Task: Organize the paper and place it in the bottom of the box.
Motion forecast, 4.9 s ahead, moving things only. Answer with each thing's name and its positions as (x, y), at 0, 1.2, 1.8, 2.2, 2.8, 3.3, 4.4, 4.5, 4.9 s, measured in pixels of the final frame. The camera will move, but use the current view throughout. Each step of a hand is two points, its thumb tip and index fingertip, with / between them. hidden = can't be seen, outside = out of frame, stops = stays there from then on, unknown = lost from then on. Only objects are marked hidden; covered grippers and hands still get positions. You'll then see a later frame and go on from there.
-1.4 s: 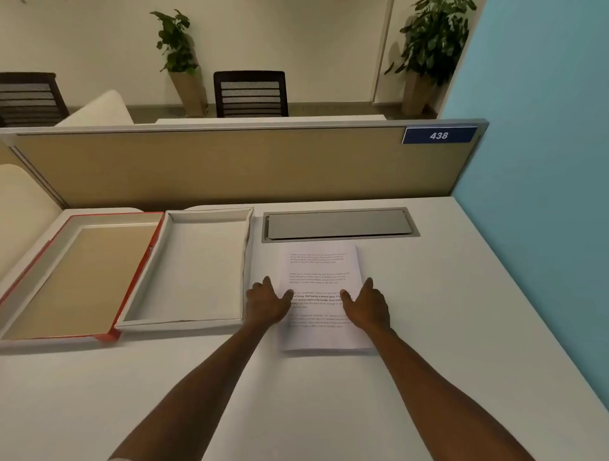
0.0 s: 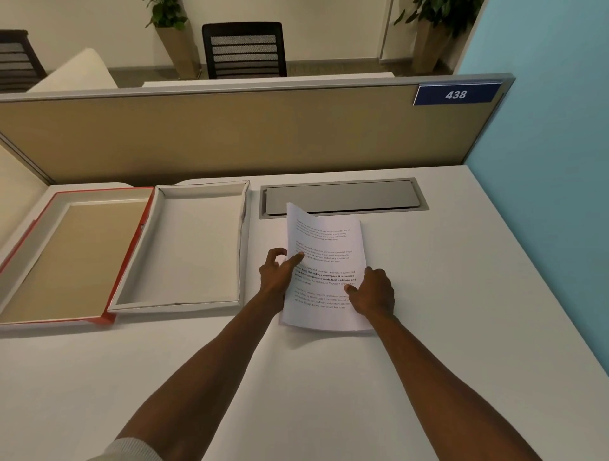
stack of printed paper: (325, 273) (328, 254) (329, 256) (332, 267) (280, 271) (173, 239) (177, 241) (178, 242) (148, 253)
left hand: (303, 255)/(290, 252) (302, 242)/(303, 235) (304, 256)/(296, 241) (303, 269)/(295, 254) (246, 264)/(241, 259) (150, 232)/(153, 230) (160, 243)/(157, 230) (164, 247)/(162, 240) (138, 249)/(131, 234)
right hand: (345, 285)/(364, 276) (363, 242)/(363, 238) (358, 265)/(369, 248) (356, 282)/(376, 260) (312, 279)/(324, 265) (207, 230)/(220, 225) (202, 252)/(221, 222) (201, 251)/(217, 229) (174, 256)/(186, 243)

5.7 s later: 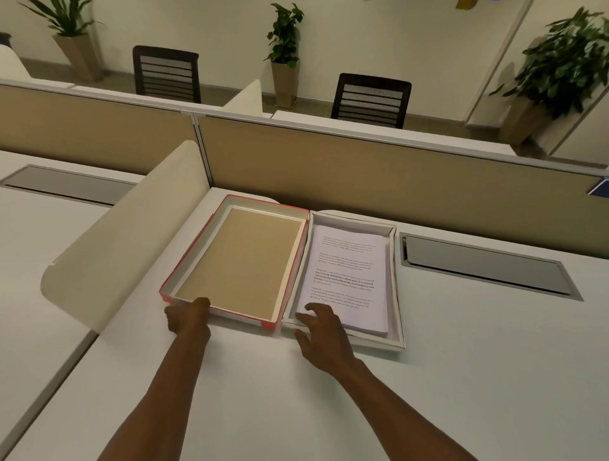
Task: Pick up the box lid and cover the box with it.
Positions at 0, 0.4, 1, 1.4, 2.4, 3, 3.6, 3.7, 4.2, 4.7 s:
orange-edged box lid: (242, 260) (242, 246) (275, 230) (293, 227) (349, 249) (349, 269) (347, 274) stops
left hand: (210, 302)/(188, 307) (223, 281)/(180, 263) (274, 269)/(240, 236) (280, 273)/(263, 243) (302, 283)/(285, 272) (311, 300)/(291, 285) (307, 310)/(290, 291) (308, 312)/(291, 293) (309, 317)/(290, 289) (309, 317)/(300, 288)
right hand: (295, 328)/(297, 312) (302, 281)/(307, 272) (276, 196)/(281, 214) (292, 204)/(295, 204) (406, 285)/(406, 277) (399, 316)/(406, 300) (393, 320)/(404, 304) (391, 321)/(403, 305) (389, 324)/(402, 308) (379, 319)/(398, 299)

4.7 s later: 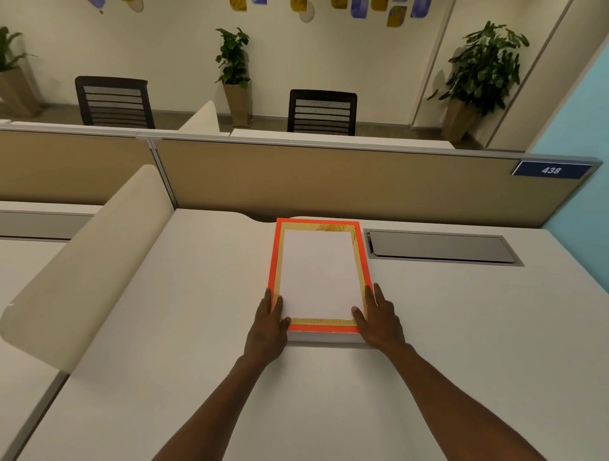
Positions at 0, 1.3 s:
left hand: (289, 318)/(276, 293) (310, 290)/(291, 266)
right hand: (353, 309)/(369, 288) (353, 269)/(367, 246)

